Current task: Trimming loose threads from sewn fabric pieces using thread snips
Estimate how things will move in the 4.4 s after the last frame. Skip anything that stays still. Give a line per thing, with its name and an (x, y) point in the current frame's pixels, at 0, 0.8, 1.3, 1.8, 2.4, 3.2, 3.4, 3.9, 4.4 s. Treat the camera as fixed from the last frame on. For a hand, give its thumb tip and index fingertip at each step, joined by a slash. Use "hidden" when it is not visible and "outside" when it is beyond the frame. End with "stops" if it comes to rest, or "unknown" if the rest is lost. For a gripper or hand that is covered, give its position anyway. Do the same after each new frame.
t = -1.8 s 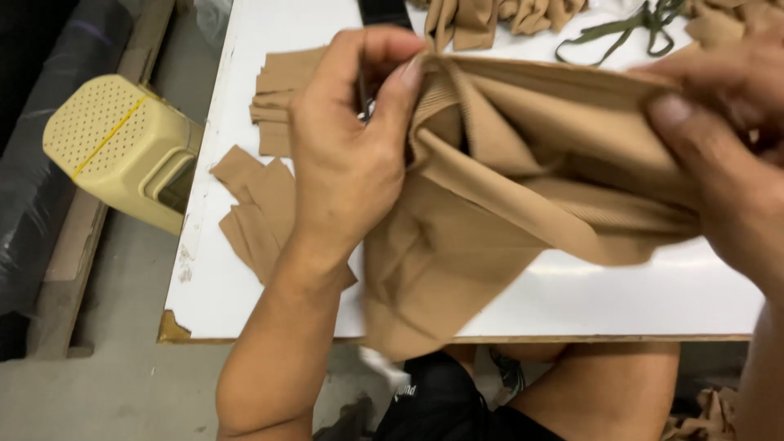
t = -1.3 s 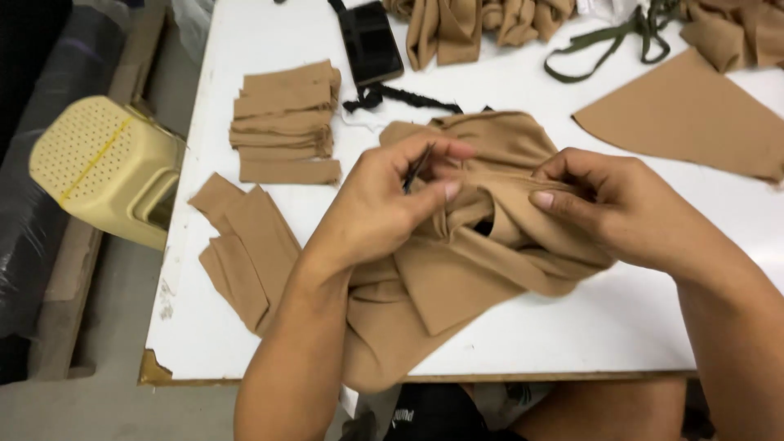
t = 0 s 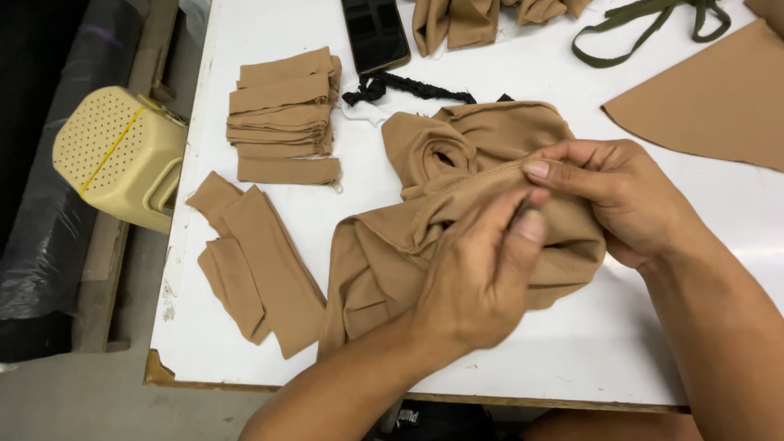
tan sewn garment: (459, 208) (460, 212) (460, 211) (458, 212) (458, 213) (459, 212) (459, 212) (467, 224) (476, 242)
blue-handled thread snips: (514, 220) (503, 213) (508, 213) (505, 211) (502, 209) (501, 204) (500, 205) (492, 202) (470, 202)
left hand: (531, 222)/(545, 191) (527, 218)/(503, 186) (530, 221)/(508, 194) (527, 218)/(506, 192) (522, 214)/(503, 191) (522, 213)/(499, 187) (523, 213)/(498, 185) (521, 211)/(492, 185) (502, 204)/(480, 175)
right hand: (535, 168)/(526, 170) (548, 180)/(516, 166) (552, 175)/(518, 170) (551, 175)/(517, 168) (547, 180)/(515, 168) (529, 187)/(494, 191) (530, 186)/(508, 185) (529, 202)/(562, 222) (505, 215)/(543, 227)

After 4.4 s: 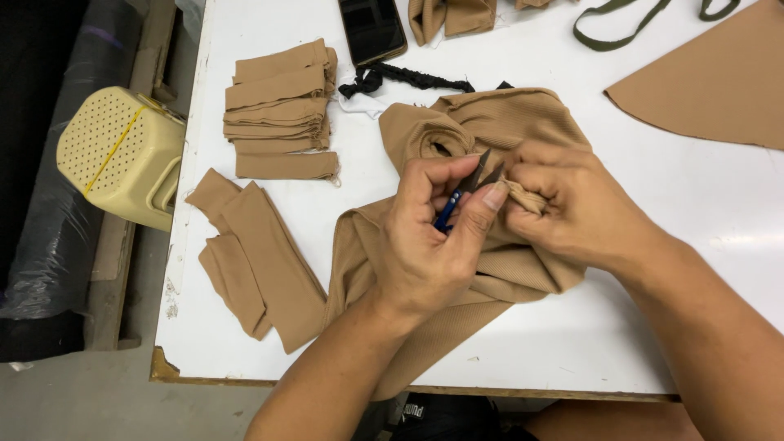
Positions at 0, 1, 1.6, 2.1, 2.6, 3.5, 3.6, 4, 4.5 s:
blue-handled thread snips: (462, 192) (453, 188) (410, 142) (453, 210) (444, 195) (445, 193) (410, 178) (454, 212) (451, 203)
left hand: (495, 194)/(472, 165) (477, 188)/(467, 155) (412, 157)/(415, 135) (486, 203)/(486, 184) (460, 199)/(451, 197) (466, 194)/(461, 181) (429, 170)/(424, 178) (491, 203)/(484, 188) (468, 204)/(466, 203)
right hand: (500, 204)/(539, 216) (502, 181)/(497, 161) (537, 168)/(545, 172) (512, 189)/(520, 188) (500, 211)/(501, 210) (513, 180)/(519, 175) (507, 181)/(514, 176) (493, 203)/(501, 199) (489, 210)/(490, 191)

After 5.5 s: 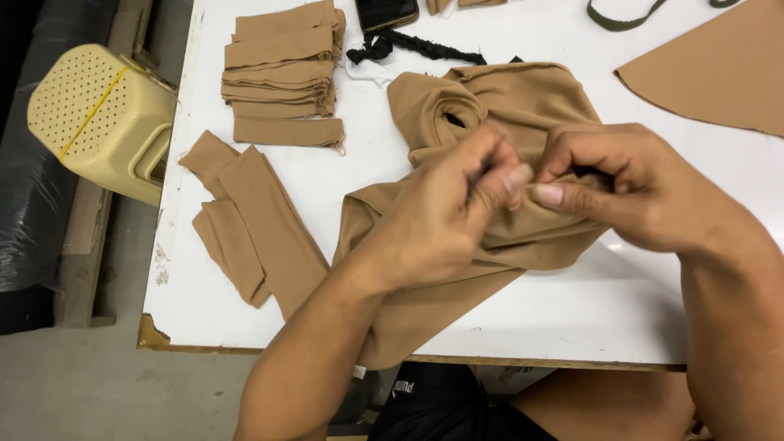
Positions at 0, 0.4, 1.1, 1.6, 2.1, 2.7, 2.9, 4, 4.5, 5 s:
tan sewn garment: (490, 196) (484, 197) (494, 199) (499, 206) (497, 211) (485, 195) (487, 197) (519, 199) (514, 181) (510, 167)
blue-handled thread snips: (475, 181) (429, 161) (485, 173) (491, 157) (475, 179) (500, 183) (496, 189) (457, 176) (572, 141) (590, 149)
left hand: (518, 178)/(511, 190) (480, 145)/(464, 166) (518, 170)/(504, 166) (516, 159)/(504, 176) (520, 162)/(538, 103) (538, 184)/(529, 194) (543, 186)/(532, 203) (513, 172)/(497, 188) (594, 151)/(586, 152) (582, 164)/(564, 167)
right hand: (540, 195)/(548, 205) (573, 170)/(579, 179) (566, 169)/(557, 169) (532, 197)/(531, 194) (533, 188)/(529, 176) (529, 202)/(520, 203) (540, 209)/(523, 204) (600, 182)/(592, 187) (583, 177)/(574, 184) (570, 194)/(579, 197)

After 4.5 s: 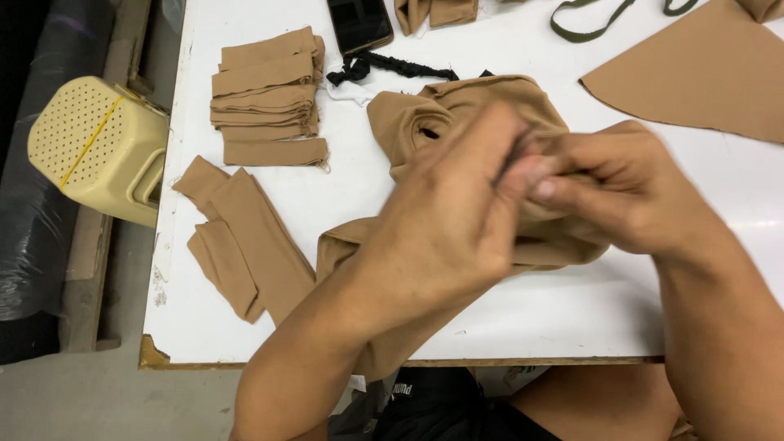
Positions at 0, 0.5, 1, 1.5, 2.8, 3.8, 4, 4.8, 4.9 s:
tan sewn garment: (472, 196) (468, 182) (445, 189) (490, 214) (489, 188) (482, 228) (471, 227) (464, 241) (464, 241)
blue-handled thread snips: (508, 162) (528, 167) (600, 144) (475, 153) (498, 249) (452, 150) (435, 116) outside outside
left hand: (528, 170)/(520, 171) (524, 180)/(505, 185) (626, 174)/(601, 180) (443, 196)/(461, 170) (517, 243)/(496, 254) (509, 160)/(456, 190) (447, 125)/(419, 148) outside outside
right hand: (538, 188)/(533, 194) (529, 204)/(537, 206) (514, 208)/(516, 171) (495, 190)/(491, 176) (472, 241)/(478, 249) (444, 224)/(474, 196) (447, 224)/(451, 227) (556, 272)/(557, 244) (548, 253)/(535, 223)

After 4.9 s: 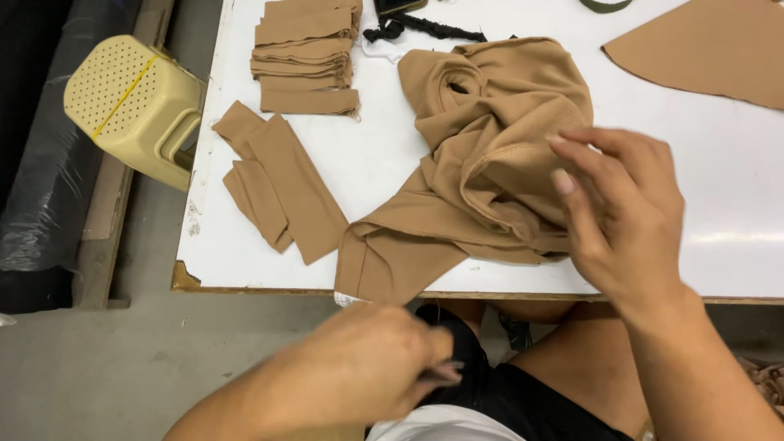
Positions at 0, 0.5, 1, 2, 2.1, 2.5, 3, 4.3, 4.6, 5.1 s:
blue-handled thread snips: (439, 371) (470, 155) (477, 182) (451, 183) (467, 168) (465, 184) (451, 173) (421, 188) (413, 192) (457, 204)
left hand: (436, 383)/(439, 375) (493, 165)/(492, 134) (453, 178)/(467, 171) (496, 186)/(513, 199) (509, 172)/(507, 193) (499, 183)/(492, 204) (497, 172)/(491, 191) (465, 179)/(459, 198) (437, 186)/(430, 198) (506, 192)/(456, 214)
right hand: (567, 168)/(557, 142) (501, 163)/(497, 144) (503, 185)/(510, 183) (527, 192)/(534, 210) (531, 182)/(556, 204) (568, 166)/(570, 188) (547, 188)/(541, 177) (522, 215)/(533, 172) (558, 194)/(578, 195) (557, 175)/(571, 169)

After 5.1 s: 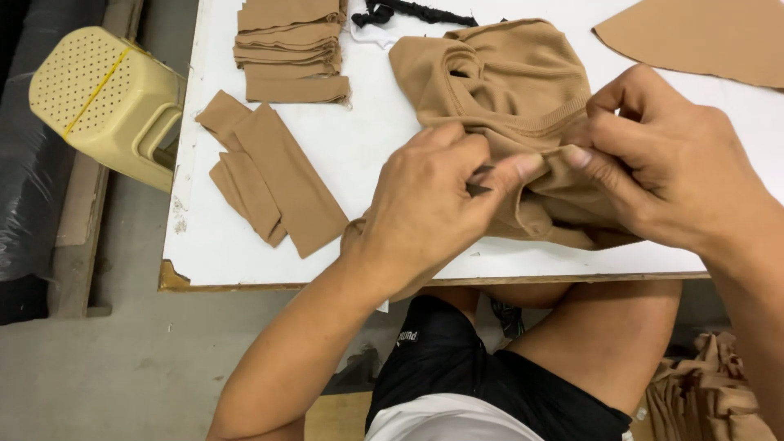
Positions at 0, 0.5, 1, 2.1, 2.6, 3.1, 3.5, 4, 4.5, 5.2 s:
tan sewn garment: (508, 145) (523, 155) (536, 159) (525, 127) (512, 101) stops
blue-handled thread snips: (478, 181) (314, 235) (538, 217) (501, 52) (528, 99) (535, 99) stops
left hand: (531, 166)/(475, 193) (377, 235)/(346, 264) (546, 200)/(527, 215) (517, 51)/(513, 35) (553, 100)/(529, 61) (553, 106)/(533, 61) stops
right hand: (575, 151)/(586, 145) (661, 94)/(666, 113) (663, 55)/(659, 87) (559, 54)/(550, 55) (558, 101)/(536, 96) (563, 112)/(539, 102) (561, 114)/(539, 103) (562, 119)/(541, 103) stops

